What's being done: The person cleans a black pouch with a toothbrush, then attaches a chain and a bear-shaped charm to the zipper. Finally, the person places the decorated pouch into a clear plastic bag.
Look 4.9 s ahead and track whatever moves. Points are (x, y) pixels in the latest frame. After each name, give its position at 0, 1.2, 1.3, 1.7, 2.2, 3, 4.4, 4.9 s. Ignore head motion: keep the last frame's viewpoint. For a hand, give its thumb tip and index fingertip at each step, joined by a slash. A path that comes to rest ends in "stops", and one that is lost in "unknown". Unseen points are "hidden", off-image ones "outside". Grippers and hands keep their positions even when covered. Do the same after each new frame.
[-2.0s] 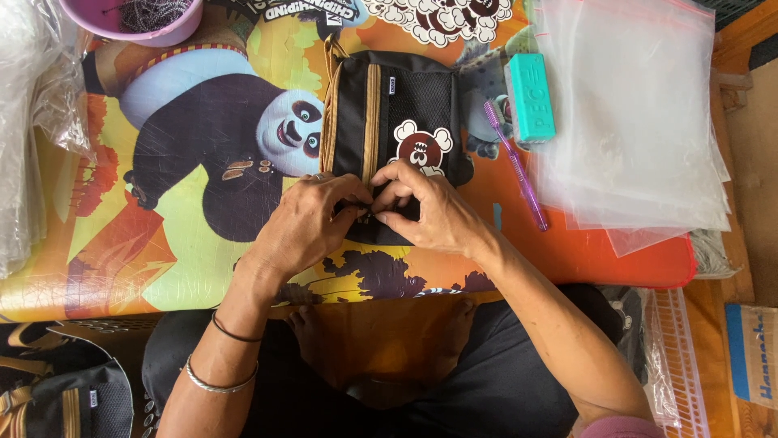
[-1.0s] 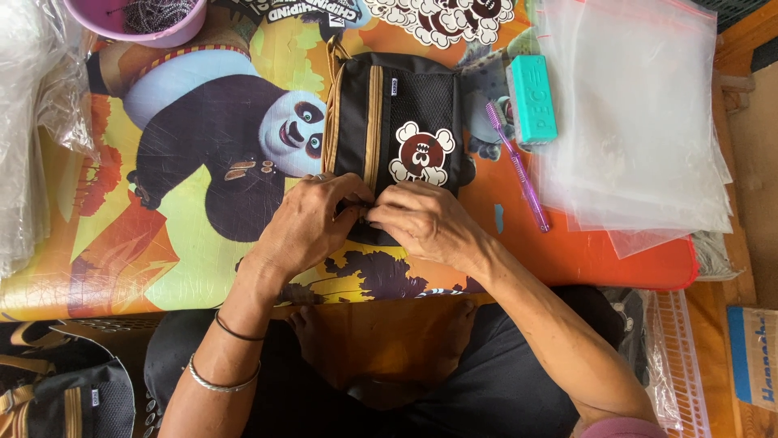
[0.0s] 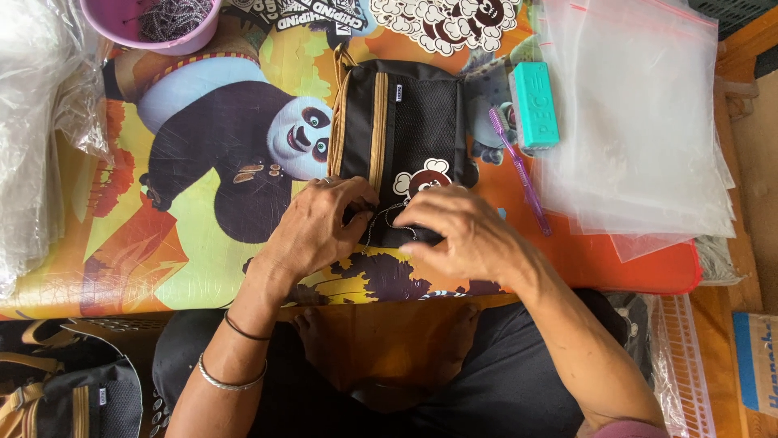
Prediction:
bear-shaped charm with cord: (427, 186) (431, 178) (432, 179) (432, 177) (431, 171) (438, 171) (431, 186) (427, 173)
left hand: (366, 217)/(373, 205) (383, 214)/(388, 197) (384, 218)/(385, 201) (377, 208)/(382, 201) (376, 220)/(373, 217) (379, 198)/(385, 189) (386, 200)/(388, 188) (383, 186)/(393, 165)
right hand: (403, 246)/(399, 231) (428, 215)/(433, 213) (423, 222)/(429, 223) (414, 224)/(425, 226) (411, 206)/(395, 189) (411, 196)/(401, 198) (382, 244)/(385, 245) (381, 242)/(386, 245)

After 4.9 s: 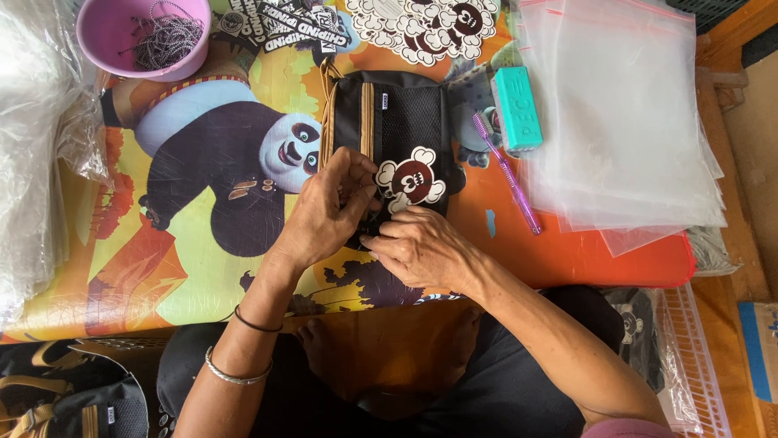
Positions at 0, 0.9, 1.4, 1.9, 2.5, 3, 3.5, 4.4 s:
bear-shaped charm with cord: (412, 180) (382, 191) (387, 203) (391, 204) (393, 193) (406, 180) (397, 179) (398, 181)
left hand: (370, 195)/(378, 174) (334, 211)/(332, 219) (363, 233)/(371, 249) (376, 235)/(381, 235) (370, 203)/(377, 203) (379, 193)/(380, 189) (380, 201)/(386, 201) (346, 215)/(354, 213)
right hand: (372, 249)/(378, 252) (375, 250)/(380, 253) (365, 254)/(365, 257) (381, 198)/(378, 196) (380, 187)/(380, 184) (392, 173)/(394, 162) (391, 220)/(394, 203) (416, 178)/(423, 181)

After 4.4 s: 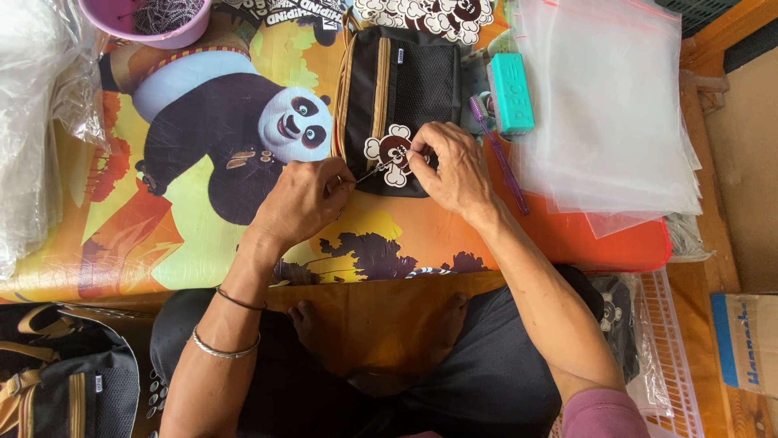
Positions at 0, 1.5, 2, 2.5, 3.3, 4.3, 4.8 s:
left hand: (343, 185)/(350, 184) (359, 187)/(357, 150) (352, 170)/(356, 152) (370, 165)/(365, 150) (364, 187)/(358, 151) (364, 185)/(356, 153) (356, 184)/(349, 153)
right hand: (412, 152)/(419, 155) (387, 185)/(423, 148) (384, 189)/(421, 149) (396, 187)/(421, 143) (394, 192)/(417, 162) (544, 170)/(563, 148) (577, 160)/(566, 166)

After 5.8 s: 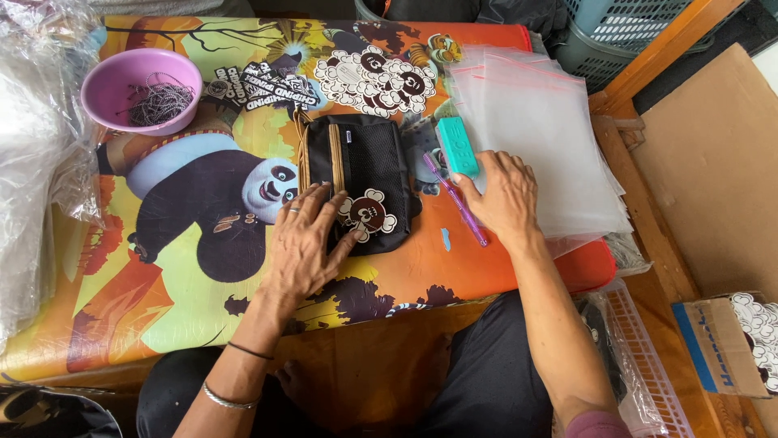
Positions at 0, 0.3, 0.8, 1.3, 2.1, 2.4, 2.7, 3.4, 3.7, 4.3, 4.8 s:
teal rectangular box: (457, 146) (456, 145) (453, 141) (386, 200) (446, 141) stops
left hand: (360, 228)/(345, 192) (365, 233)/(360, 205) stops
right hand: (461, 177)/(477, 161) (460, 177)/(472, 165) (455, 168)/(467, 153) (395, 234)/(405, 213) (452, 165)/(470, 152) (492, 226)/(513, 176) (512, 219)/(509, 204) (504, 213)/(507, 213) (517, 214)/(514, 209) (522, 214)/(511, 212) (534, 189)/(528, 184)

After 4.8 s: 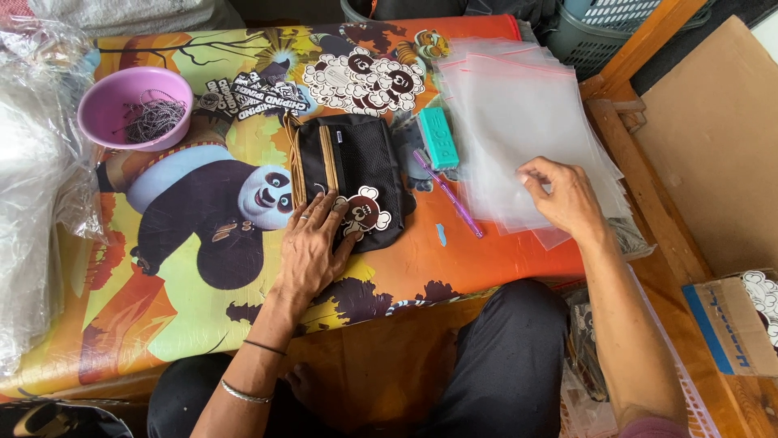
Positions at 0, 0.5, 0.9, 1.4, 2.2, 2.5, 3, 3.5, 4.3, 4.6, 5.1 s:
black pouch with tan zippers: (349, 183) (349, 183) (349, 183) (349, 183) (349, 183) (349, 183) (349, 183) (349, 183) (353, 184) (354, 183) (365, 181)
clear plastic zip bag: (532, 144) (560, 145) (586, 186) (422, 181) (347, 200) (351, 193) (346, 188) (343, 185) (339, 188) (337, 185) (346, 184)
left hand: (357, 234)/(348, 205) (354, 225)/(339, 188) (420, 254)/(352, 125) (357, 273)/(361, 268) (289, 253)/(250, 210) (358, 295)/(333, 235) (335, 265)/(342, 263) (327, 269)/(329, 262) (321, 265)/(334, 259) (317, 268)/(333, 258) (313, 267)/(335, 255)
right hand: (525, 179)/(519, 174) (607, 111)/(595, 98) (676, 138)/(629, 125) outside (406, 218)/(420, 184) (413, 218)/(421, 184) (426, 200)/(427, 179) (407, 217)/(420, 197) (368, 220)/(388, 206) (392, 217)/(409, 211) (383, 206)/(394, 192)

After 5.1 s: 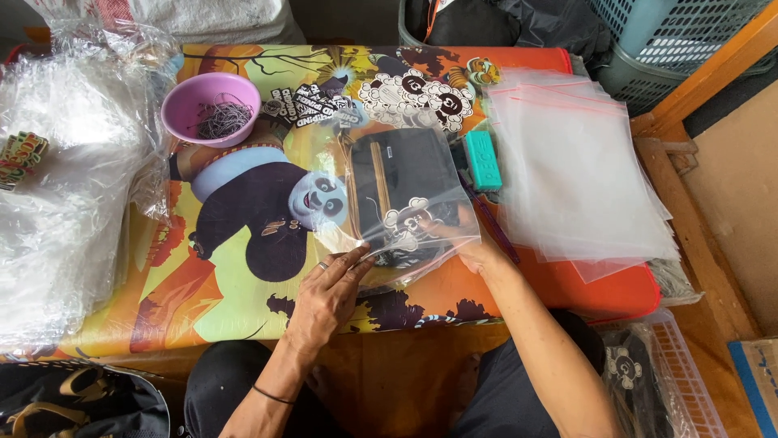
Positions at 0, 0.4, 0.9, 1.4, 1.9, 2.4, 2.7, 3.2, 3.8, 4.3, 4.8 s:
black pouch with tan zippers: (407, 195) (405, 196) (413, 206) (521, 271) (575, 312) (436, 352) (447, 335) (443, 300) (432, 286) (427, 276) (419, 286)
bear-shaped charm with cord: (411, 223) (412, 225) (428, 236) (540, 301) (635, 386) (511, 404) (503, 354) (470, 330) (452, 311) (445, 302) (435, 313)
clear plastic zip bag: (391, 195) (392, 196) (384, 191) (382, 201) (386, 202) (393, 194) (391, 190) (386, 187) (381, 192) (370, 194) (368, 203)
left hand: (354, 269)/(377, 260) (352, 266)/(375, 248) (337, 267)/(358, 237) (336, 266)/(357, 234) (345, 267)/(376, 228) (343, 274)/(379, 230) (329, 286)/(381, 239) (341, 272)/(385, 243) (364, 279)/(397, 256) (340, 285)/(380, 237) (430, 249)/(443, 231)
right hand: (423, 220)/(435, 208) (430, 224)/(440, 209) (439, 237)/(440, 205) (564, 303)/(561, 268) (664, 376)/(655, 313) (523, 384)/(485, 346) (514, 343)/(488, 303) (482, 322)/(482, 284) (459, 309)/(463, 257) (452, 292)/(458, 242) (465, 300)/(469, 272)

